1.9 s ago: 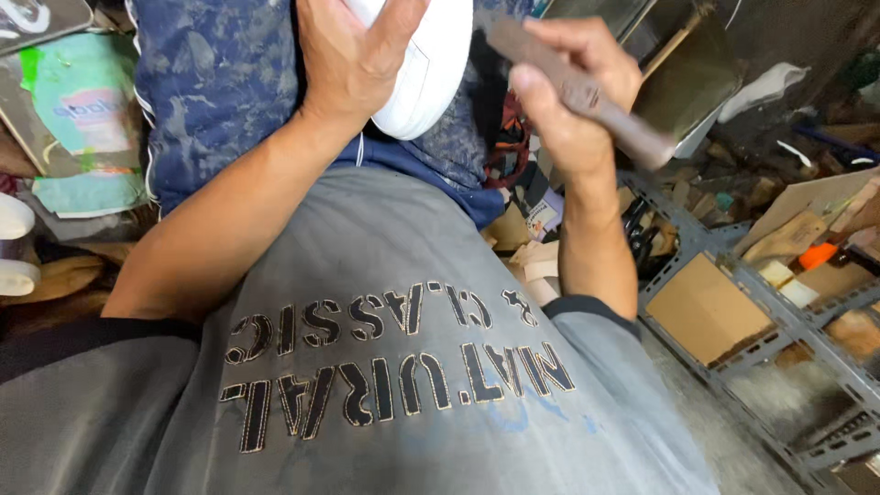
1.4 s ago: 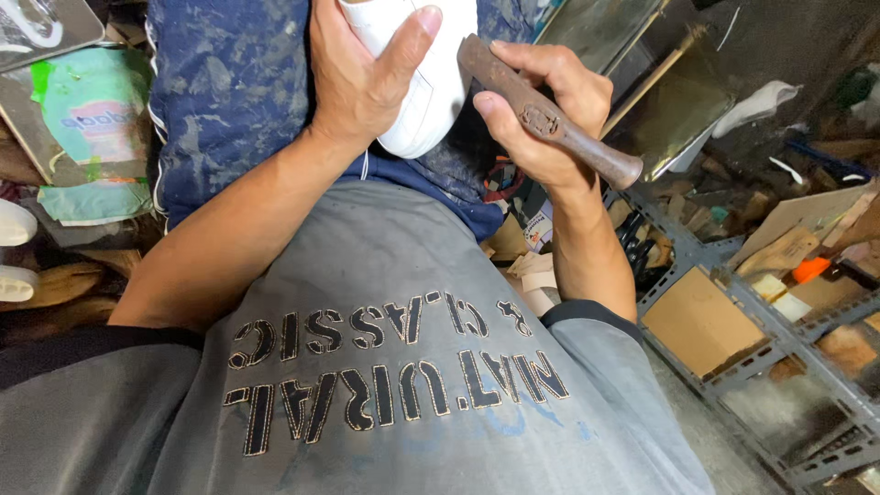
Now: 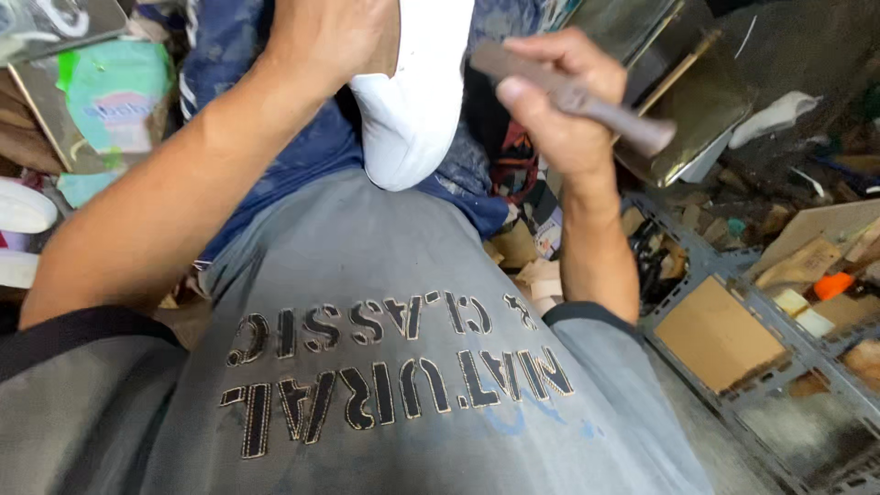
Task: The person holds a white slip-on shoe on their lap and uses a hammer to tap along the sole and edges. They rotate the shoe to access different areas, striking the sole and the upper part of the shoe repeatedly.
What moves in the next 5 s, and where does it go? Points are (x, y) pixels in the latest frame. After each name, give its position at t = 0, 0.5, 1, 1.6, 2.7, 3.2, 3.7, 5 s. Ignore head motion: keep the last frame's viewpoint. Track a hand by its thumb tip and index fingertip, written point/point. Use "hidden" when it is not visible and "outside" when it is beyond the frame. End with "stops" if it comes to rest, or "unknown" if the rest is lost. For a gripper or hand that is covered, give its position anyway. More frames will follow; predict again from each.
white slip-on shoe on wooden last: hidden (423, 56) (427, 55) (432, 53) (443, 51) (451, 52) (452, 34) outside
cobbler's hammer with wooden handle: (571, 96) (546, 95) (540, 93) (572, 76) (587, 82) (653, 31) (631, 65) (647, 129)
right hand: (513, 87)/(514, 52) (467, 84)/(472, 62) (478, 78)/(490, 38) (506, 61)/(518, 19) (519, 61)/(537, 18) (564, 19)/outside (550, 45)/outside (596, 81)/(634, 33)

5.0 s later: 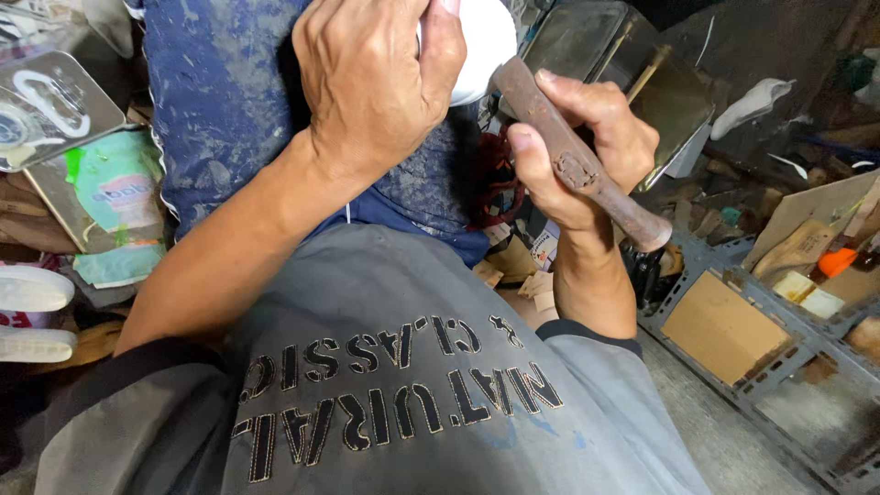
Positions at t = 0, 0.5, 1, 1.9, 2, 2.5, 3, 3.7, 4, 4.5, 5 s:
white slip-on shoe on wooden last: (465, 48) (468, 65) (455, 80) (454, 63) (443, 63) (465, 64) (438, 37) (408, 46) (413, 25) (433, 29) (445, 34)
cobbler's hammer with wooden handle: (577, 165) (583, 143) (613, 106) (569, 73) (598, 41) (717, 101) (486, 178) (603, 140) (742, 170) (629, 112) (477, 114)
left hand: (447, 6)/(427, 21) (469, 52)/(461, 56) (447, 73)/(441, 61) (427, 55)/(415, 47) (408, 47)/(406, 47) (423, 23)/(421, 22) outside (307, 49)/outside (302, 6)/outside (338, 20)/outside (279, 0)/outside
right hand: (526, 130)/(551, 88) (521, 120)/(534, 91) (526, 121)/(528, 89) (561, 5)/(552, 33) (570, 64)/(584, 63) (605, 89)/(578, 98) (464, 164)/(464, 150) (573, 145)/(544, 159) (703, 188)/(653, 166) (569, 103)/(553, 92) (454, 112)/(448, 84)

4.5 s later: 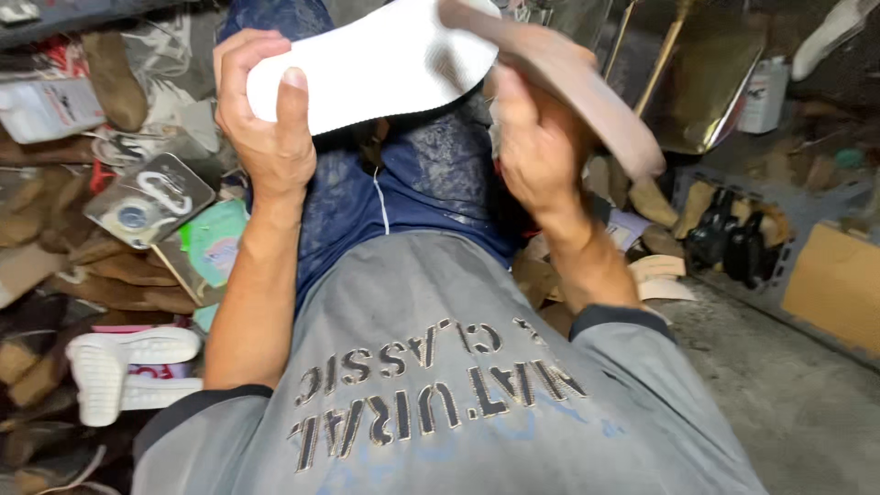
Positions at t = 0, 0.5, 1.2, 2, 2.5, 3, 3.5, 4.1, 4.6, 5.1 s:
white slip-on shoe on wooden last: (374, 63) (388, 64) (380, 70) (233, 138) (207, 176) (217, 162) (232, 150) (296, 169) (311, 174) hidden
cobbler's hammer with wooden handle: (557, 80) (429, 118) (528, 97) (478, 150) (449, 181) stops
metal pincers: hidden hidden hidden hidden hidden outside (418, 221) (418, 219) (427, 223) (428, 211)
left hand: (290, 79)/(289, 56) (250, 78)/(311, 49) (256, 81)/(299, 71) (86, 241)/(94, 119) (122, 184)/(194, 122) (145, 180)/(182, 119) (260, 193)/(124, 147) (307, 179)/(211, 126) (331, 179)/(257, 139) unknown
right hand: (506, 88)/(496, 83) (412, 124)/(399, 103) (518, 113)/(520, 109) (404, 191)/(413, 143) unknown

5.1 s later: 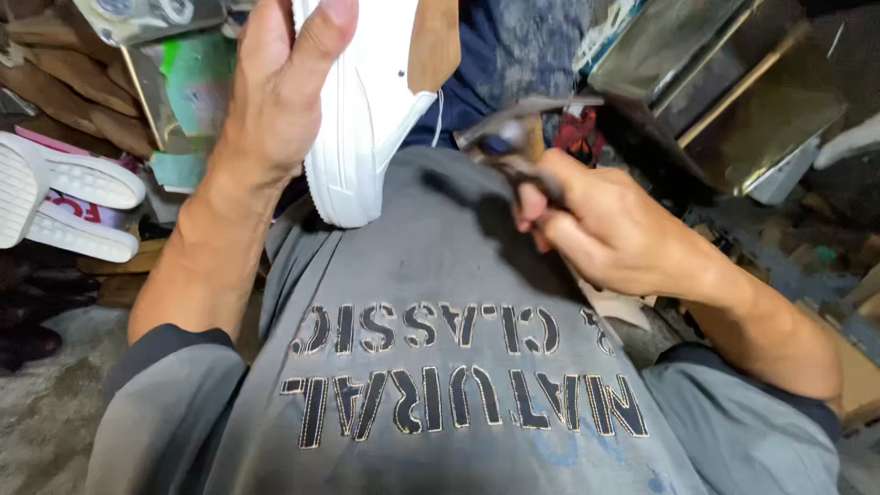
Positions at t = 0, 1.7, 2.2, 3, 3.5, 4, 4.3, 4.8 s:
white slip-on shoe on wooden last: hidden (330, 119) (339, 136) (307, 157) (331, 138) (330, 142) (343, 135) (421, 43)
cobbler's hammer with wooden handle: (531, 124) (531, 124) (531, 124) (531, 124) (531, 124) (531, 124) (531, 124) (537, 161)
metal pincers: (529, 179) (611, 43) (505, 260) (470, 271) (429, 155) hidden hidden hidden
right hand: (544, 216)/(534, 225) (713, 50)/(661, 37) (522, 285)/(499, 328) (500, 294)/(498, 316) (411, 204)/(448, 190) outside outside (511, 200)/(544, 199)

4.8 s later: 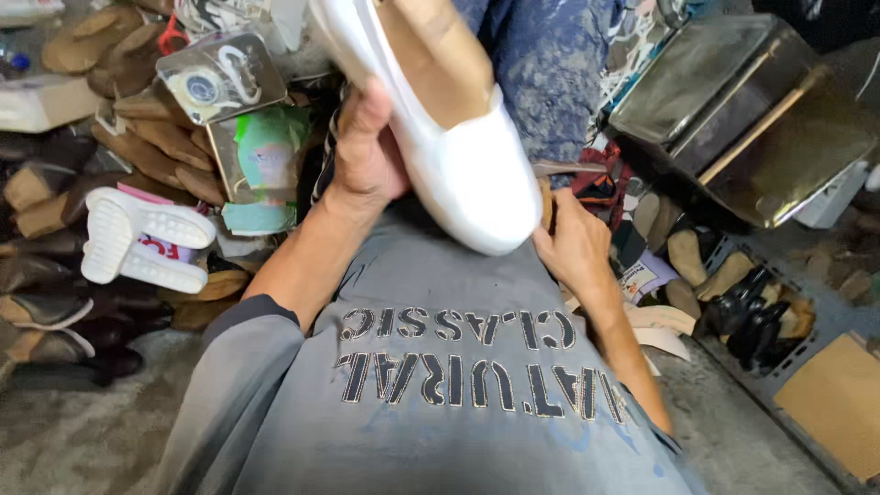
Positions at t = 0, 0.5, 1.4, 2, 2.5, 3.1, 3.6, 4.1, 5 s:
white slip-on shoe on wooden last: (433, 110) (465, 63) (457, 68) (481, 77) (483, 76) (486, 75) (485, 76) (487, 73) (482, 67)
cobbler's hammer with wooden handle: (547, 190) (678, 150) (778, 88) (617, 158) (589, 143) (570, 122) (552, 122) (578, 139) (554, 129)
left hand: (370, 92)/(424, 52) (438, 76)/(381, 22) (399, 131)/(353, 62) (445, 96)/(403, 40) unknown
right hand: (524, 225)/(555, 222) (626, 174)/(648, 152) (671, 100)/(655, 113) (569, 173)/(577, 174) (558, 153)/(582, 130) (546, 131)/(560, 110) (537, 134)/(549, 114) (541, 138)/(563, 117) (543, 145)/(565, 131)

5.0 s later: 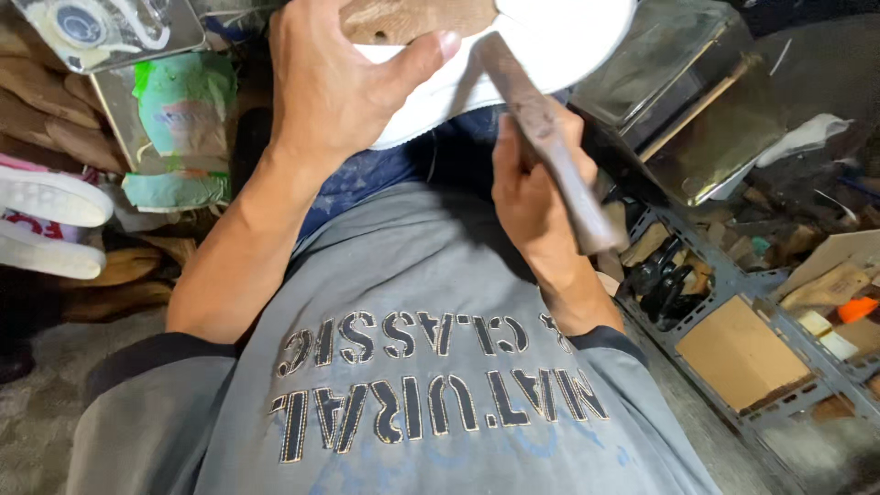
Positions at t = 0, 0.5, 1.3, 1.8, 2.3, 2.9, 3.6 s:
white slip-on shoe on wooden last: (461, 48) (472, 51) (470, 50) (474, 51) (470, 74) (456, 70) (474, 61)
cobbler's hammer with wooden handle: (543, 135) (703, 199) (621, 114) (665, 114) (634, 150) (687, 180) (515, 172)
left hand: (447, 41)/outside (429, 19)/(383, 8) (414, 12)/outside (425, 39)/(383, 7) (435, 153)/(431, 128) (432, 132)/(434, 148) (420, 148)/(434, 44)
right hand: (521, 143)/(542, 126) (649, 225)/(638, 225) (574, 102)/(576, 79) (609, 113)/(606, 101) (591, 163)/(580, 152) (622, 164)/(591, 184) (498, 185)/(507, 200)

